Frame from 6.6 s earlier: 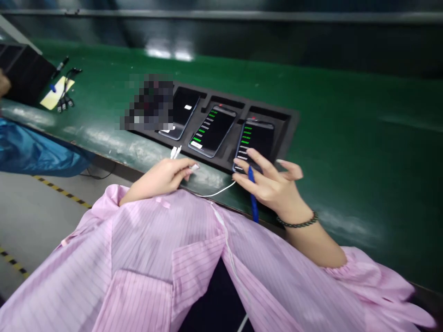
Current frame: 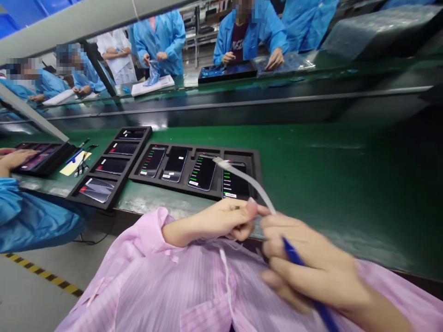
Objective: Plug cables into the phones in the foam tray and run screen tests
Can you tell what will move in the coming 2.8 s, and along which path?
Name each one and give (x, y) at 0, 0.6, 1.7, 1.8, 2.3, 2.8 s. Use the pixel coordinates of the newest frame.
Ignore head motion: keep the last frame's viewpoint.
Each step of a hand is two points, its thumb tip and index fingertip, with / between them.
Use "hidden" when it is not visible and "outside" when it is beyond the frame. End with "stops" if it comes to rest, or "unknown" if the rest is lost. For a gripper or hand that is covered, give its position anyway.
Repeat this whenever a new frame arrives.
blue pen: hidden (288, 268) (251, 177) (250, 174) (253, 173) hidden
white cables: (255, 184) (216, 207) (255, 211) (255, 211) (254, 212) (238, 218)
left hand: (262, 200)/(282, 228) (199, 180)/(194, 204) (227, 207)/(223, 228) (228, 207)/(225, 228) (231, 207)/(225, 222) (199, 210)/(204, 215)

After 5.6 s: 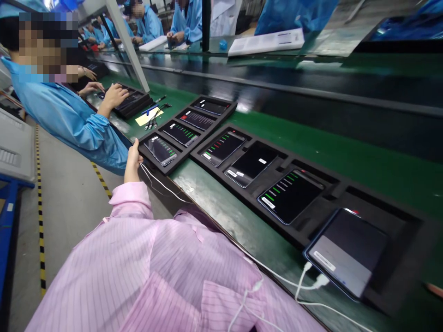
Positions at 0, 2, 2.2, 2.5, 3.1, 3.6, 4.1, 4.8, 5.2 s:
blue pen: hidden hidden hidden hidden (240, 206) (248, 218) (255, 252) outside outside
white cables: (267, 269) (276, 280) (274, 277) (278, 279) (379, 325) (370, 317) (189, 221) (238, 252) (335, 312)
black foam tray of phones: (188, 130) (192, 139) (190, 137) (186, 136) (198, 143) (190, 163) (157, 156) (174, 137) (187, 138)
left hand: (138, 137)/(140, 149) (162, 137)/(167, 148) (165, 138)/(171, 144) (157, 136)/(167, 140) (175, 163)/(176, 165) (146, 171)/(163, 155) (120, 173)/(131, 177) (170, 136)/(192, 141) (248, 189)/(251, 209)

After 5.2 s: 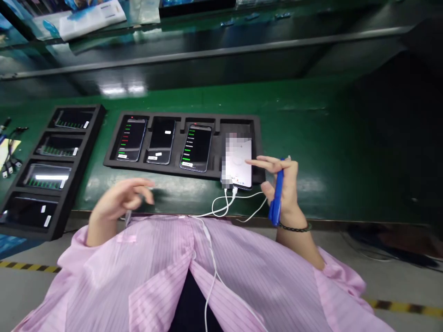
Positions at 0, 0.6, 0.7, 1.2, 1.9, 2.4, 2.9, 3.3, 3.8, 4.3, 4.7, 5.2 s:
blue pen: (278, 196) (277, 203) (268, 201) (271, 196) (270, 201) (270, 200) (260, 193) (262, 200) stops
white cables: (215, 211) (221, 210) (222, 211) (222, 209) (225, 210) (225, 210) (225, 209) (224, 209) (226, 210) (228, 210) (223, 211) (224, 210)
left hand: (132, 176)/(149, 188) (229, 188)/(225, 195) (232, 189)/(227, 197) (243, 187)/(229, 199) (254, 191)/(230, 198) (241, 190)/(233, 198) (252, 189)/(233, 200) (245, 190)/(229, 198) (252, 192)/(234, 196) (246, 187)/(226, 202) (226, 188)/(227, 202) (228, 193)/(214, 209)
right hand: (255, 182)/(264, 174) (255, 193)/(260, 178) (243, 191)/(245, 171) (247, 191)/(250, 170) (244, 188)/(256, 185) (245, 188)/(257, 182) (242, 186)/(251, 170) (241, 189)/(246, 177) (242, 188)/(248, 181) (242, 187)/(247, 179) (240, 189)/(244, 175) (238, 190)/(246, 174)

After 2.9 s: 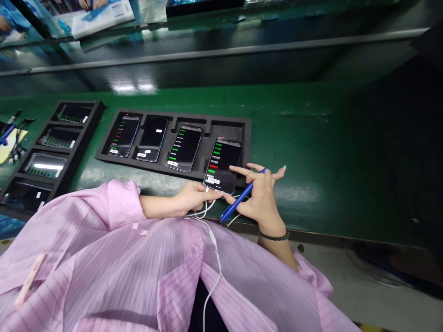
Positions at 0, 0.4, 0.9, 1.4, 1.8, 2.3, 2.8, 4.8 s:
blue pen: (241, 197) (242, 204) (242, 204) (243, 205) (240, 203) (243, 202) (254, 212) hidden
white cables: (204, 209) (204, 209) (204, 210) (205, 211) (204, 211) (198, 210) (167, 216) (153, 206)
left hand: (231, 192)/(213, 201) (226, 192)/(209, 199) (231, 195)/(215, 198) (223, 190)/(207, 203) (209, 190)/(209, 203) (202, 193)/(190, 208) (116, 189)/(110, 200) outside
right hand: (226, 189)/(234, 173) (224, 191)/(229, 180) (224, 191)/(230, 184) (225, 190)/(230, 182) (223, 192)/(227, 177) (222, 192)/(229, 178) (230, 194)/(255, 204) unknown

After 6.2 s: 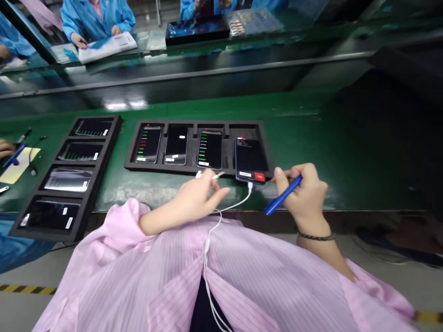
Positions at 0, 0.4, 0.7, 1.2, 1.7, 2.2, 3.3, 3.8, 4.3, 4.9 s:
blue pen: (284, 195) (286, 180) (288, 170) (294, 175) (290, 174) (289, 173) (291, 171) (289, 172) (289, 171) (285, 224)
white cables: (228, 207) (235, 180) (237, 176) (238, 175) (236, 176) (234, 173) (234, 172) (234, 170) (235, 212) (236, 207)
left hand: (226, 192)/(215, 188) (255, 192)/(251, 184) (251, 187)/(250, 184) (251, 186)/(250, 183) (251, 187)/(248, 185) (254, 186)/(248, 182) (255, 184)/(249, 178) (249, 182)/(250, 181) (246, 188)/(243, 188) (270, 209)/(239, 195)
right hand: (273, 169)/(286, 179) (278, 155)/(289, 163) (285, 146)/(289, 156) (289, 150)/(291, 160) (288, 150)/(289, 161) (288, 149)/(288, 160) (291, 149)/(290, 160) (289, 148)/(290, 160) (292, 149)/(290, 159) (251, 200)/(264, 212)

